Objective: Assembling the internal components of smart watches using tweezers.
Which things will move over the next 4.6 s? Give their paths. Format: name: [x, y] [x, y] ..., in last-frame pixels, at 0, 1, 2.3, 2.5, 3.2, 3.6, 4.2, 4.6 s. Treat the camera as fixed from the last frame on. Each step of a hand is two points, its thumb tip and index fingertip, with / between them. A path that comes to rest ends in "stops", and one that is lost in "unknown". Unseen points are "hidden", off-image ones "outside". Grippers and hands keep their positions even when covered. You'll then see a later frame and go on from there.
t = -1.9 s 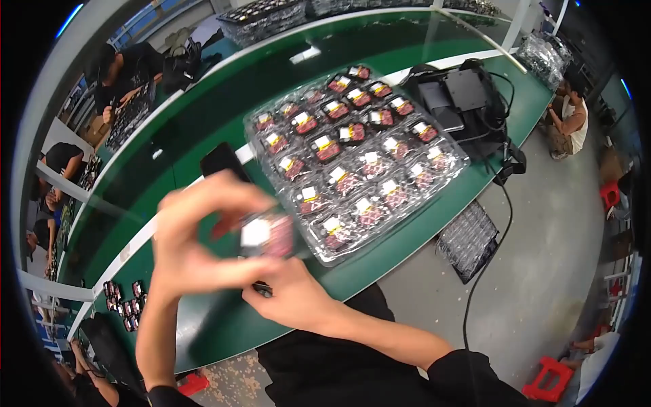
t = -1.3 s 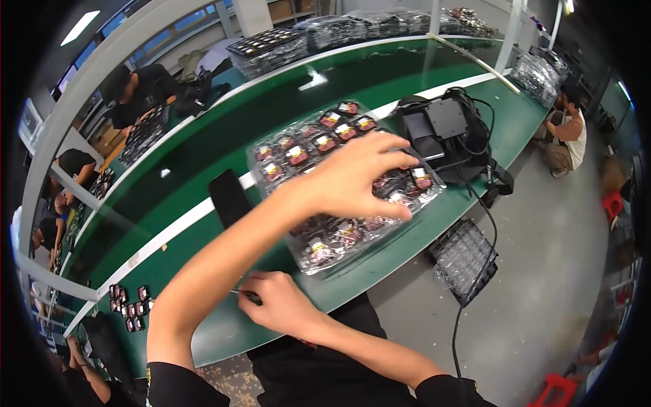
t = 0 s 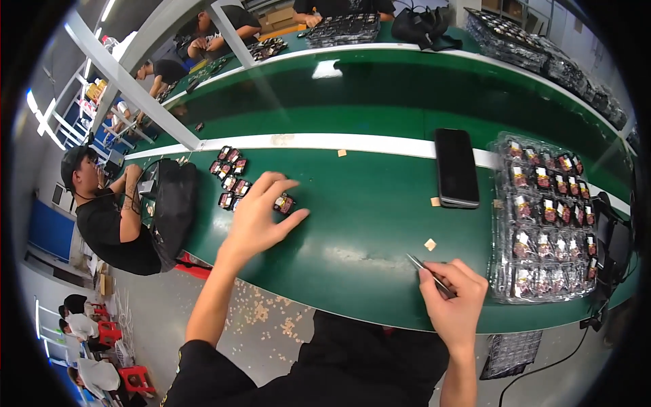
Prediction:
open black smartwatch case: [284, 203] [393, 269] stops
left hand: [302, 213]/[295, 183] [378, 289]/[396, 255] [380, 291]/[391, 252] [377, 292]/[389, 251] [378, 293]/[388, 255] [379, 292]/[387, 252] [380, 288]/[387, 247] [380, 287]/[384, 246]
right hand: [426, 273]/[429, 264] [430, 279]/[433, 269] [422, 282]/[422, 267] stops

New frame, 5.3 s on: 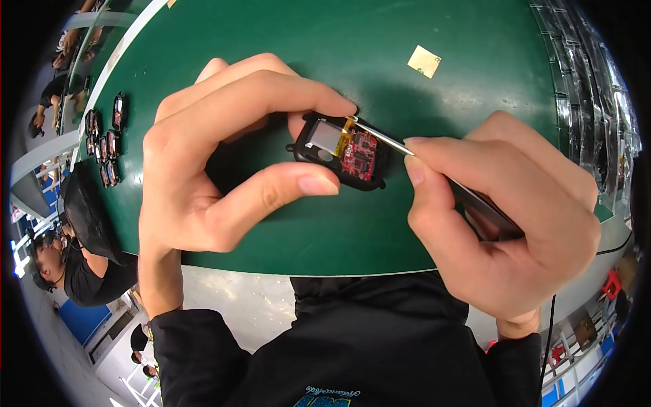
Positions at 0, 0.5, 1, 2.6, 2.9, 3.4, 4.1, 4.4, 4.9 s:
metal tweezers: [437, 173] [443, 173] [439, 171] [431, 188] [428, 188] [475, 165] [406, 140] [448, 157] [440, 154]
open black smartwatch case: [342, 150] [343, 150] [344, 148] [334, 174] [331, 174] [324, 169] hidden hidden hidden
left hand: [339, 216]/[311, 105] [339, 218]/[317, 104] [336, 212]/[319, 105] [322, 230]/[320, 135] [314, 225]/[319, 137] [319, 211]/[319, 130] unknown
right hand: [443, 168]/[427, 144] [442, 171]/[434, 149] [433, 168]/[432, 136] [428, 180]/[417, 158] [424, 183]/[411, 166] [453, 155]/[466, 139] [400, 147]/[399, 130] [432, 156]/[431, 138] [429, 152]/[431, 132]

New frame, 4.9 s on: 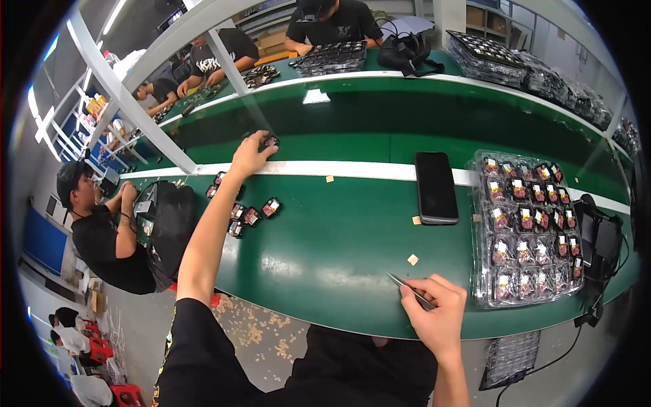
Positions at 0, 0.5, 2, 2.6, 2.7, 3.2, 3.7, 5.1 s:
metal tweezers: [411, 292] [430, 287] [414, 293] [410, 289] [411, 291] [412, 294] stops
open black smartwatch case: [269, 141] [359, 214] [382, 275] [383, 274] [381, 274] [377, 278] stops
left hand: [275, 149]/[267, 135] [352, 224]/[372, 198] [367, 302]/[386, 263] [371, 299]/[381, 263] [368, 299]/[379, 264] [361, 302]/[376, 267] [364, 302]/[373, 271] [360, 297]/[377, 269]
right hand: [407, 290]/[409, 283] [425, 287]/[428, 278] [410, 292]/[411, 282] [411, 292]/[409, 277] [410, 291]/[409, 277] [411, 297]/[409, 285] stops

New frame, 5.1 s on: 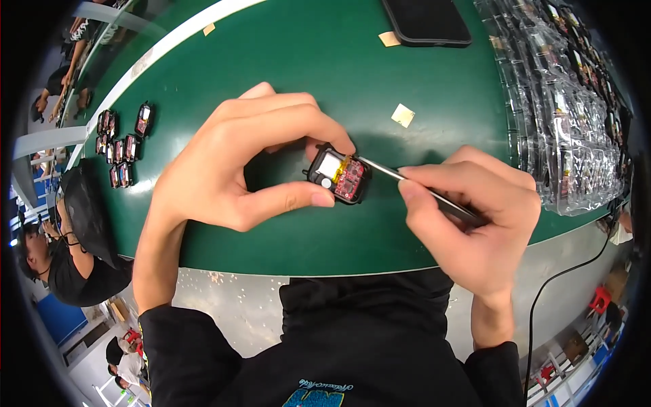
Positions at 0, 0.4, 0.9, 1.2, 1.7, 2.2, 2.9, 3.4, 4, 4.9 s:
metal tweezers: [421, 190] [430, 180] [419, 172] [400, 170] [412, 175] [428, 178] [442, 173] [438, 181] [413, 190] [413, 190]
open black smartwatch case: [339, 174] [338, 174] [602, 128] [617, 171] stops
open black smartwatch case: [144, 119] [144, 119] [144, 119] [144, 119] [144, 119] [151, 121] [315, 141] [330, 157] [343, 181] [345, 174]
left hand: [320, 212]/[336, 149] [325, 201]/[342, 143] [574, 168]/[599, 94] [607, 184]/[617, 163] [549, 60]/[569, 44] [165, 131]/[145, 108] [308, 185]/[318, 107] [322, 196]/[341, 122] [331, 227]/[344, 148] [330, 218]/[330, 148]
right hand: [414, 192]/[405, 177] [418, 173]/[422, 158] [411, 172]/[410, 157] [394, 174]/[392, 159] [403, 172]/[403, 159] [415, 172]/[418, 160] [428, 173]/[435, 149] [426, 185]/[434, 159] [407, 188]/[404, 174] [407, 186]/[400, 162]

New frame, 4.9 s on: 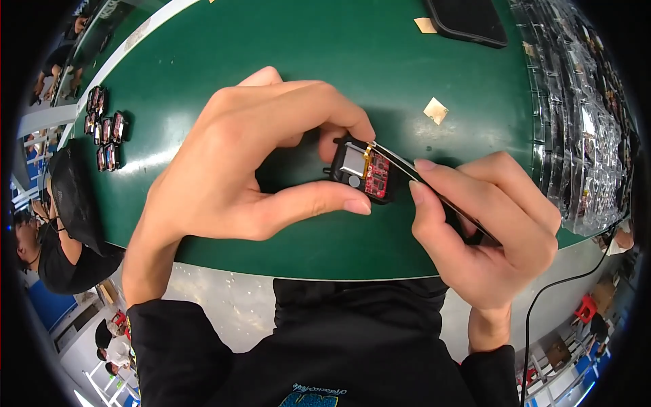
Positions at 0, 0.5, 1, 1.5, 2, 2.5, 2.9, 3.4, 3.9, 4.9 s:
metal tweezers: [435, 193] [436, 194] [434, 198] [434, 198] [431, 203] [456, 186] [452, 188] [425, 174] [440, 185] [468, 170]
open black smartwatch case: [363, 170] [353, 178] [353, 181] [352, 183] [351, 184] [349, 172] [311, 143] [625, 147] [616, 150] [616, 150]
open black smartwatch case: hidden hidden hidden hidden hidden [122, 2] [122, 2] [122, 2] [122, 2] [325, 92]
left hand: [340, 217]/[347, 138] [329, 244]/[342, 139] [334, 238]/[347, 145] [332, 234]/[343, 153] [333, 234]/[343, 155] [325, 211]/[351, 141] [305, 175]/[313, 108] [617, 162]/[624, 131] outside [326, 147]/[330, 55]
right hand: [427, 187]/[427, 162] [431, 196]/[427, 173] [426, 199]/[422, 177] [426, 198]/[423, 177] [421, 202]/[416, 184] [441, 180]/[448, 167] [439, 179]/[445, 162] [419, 178]/[417, 158] [433, 184]/[432, 167] [458, 167]/[465, 147]

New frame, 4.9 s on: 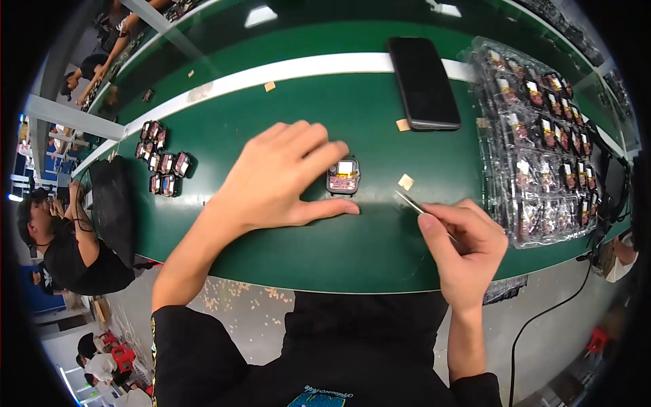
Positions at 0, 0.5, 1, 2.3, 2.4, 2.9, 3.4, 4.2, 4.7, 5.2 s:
metal tweezers: [429, 219] [428, 224] [408, 231] [408, 233] [408, 234] [407, 235] [406, 239] [422, 233] [413, 230] [411, 231]
open black smartwatch case: [343, 176] [341, 188] [361, 215] [357, 218] [357, 219] [356, 221] [355, 224] [349, 218] [553, 64] hidden
left hand: [340, 207]/[345, 148] [334, 208]/[351, 165] [344, 250]/[360, 197] [338, 254]/[357, 198] [337, 256]/[356, 200] [342, 253]/[354, 206] [341, 256]/[351, 212] [333, 226]/[342, 193] [521, 72]/[516, 48] [519, 56]/[535, 45]
right hand: [423, 218]/[426, 204] [422, 223]/[427, 208] [402, 229]/[401, 217] [404, 232]/[401, 218] [402, 234]/[401, 220] [403, 235]/[398, 223] [400, 239]/[395, 225] [410, 229]/[415, 215] [401, 226]/[405, 215] [398, 229]/[401, 215]

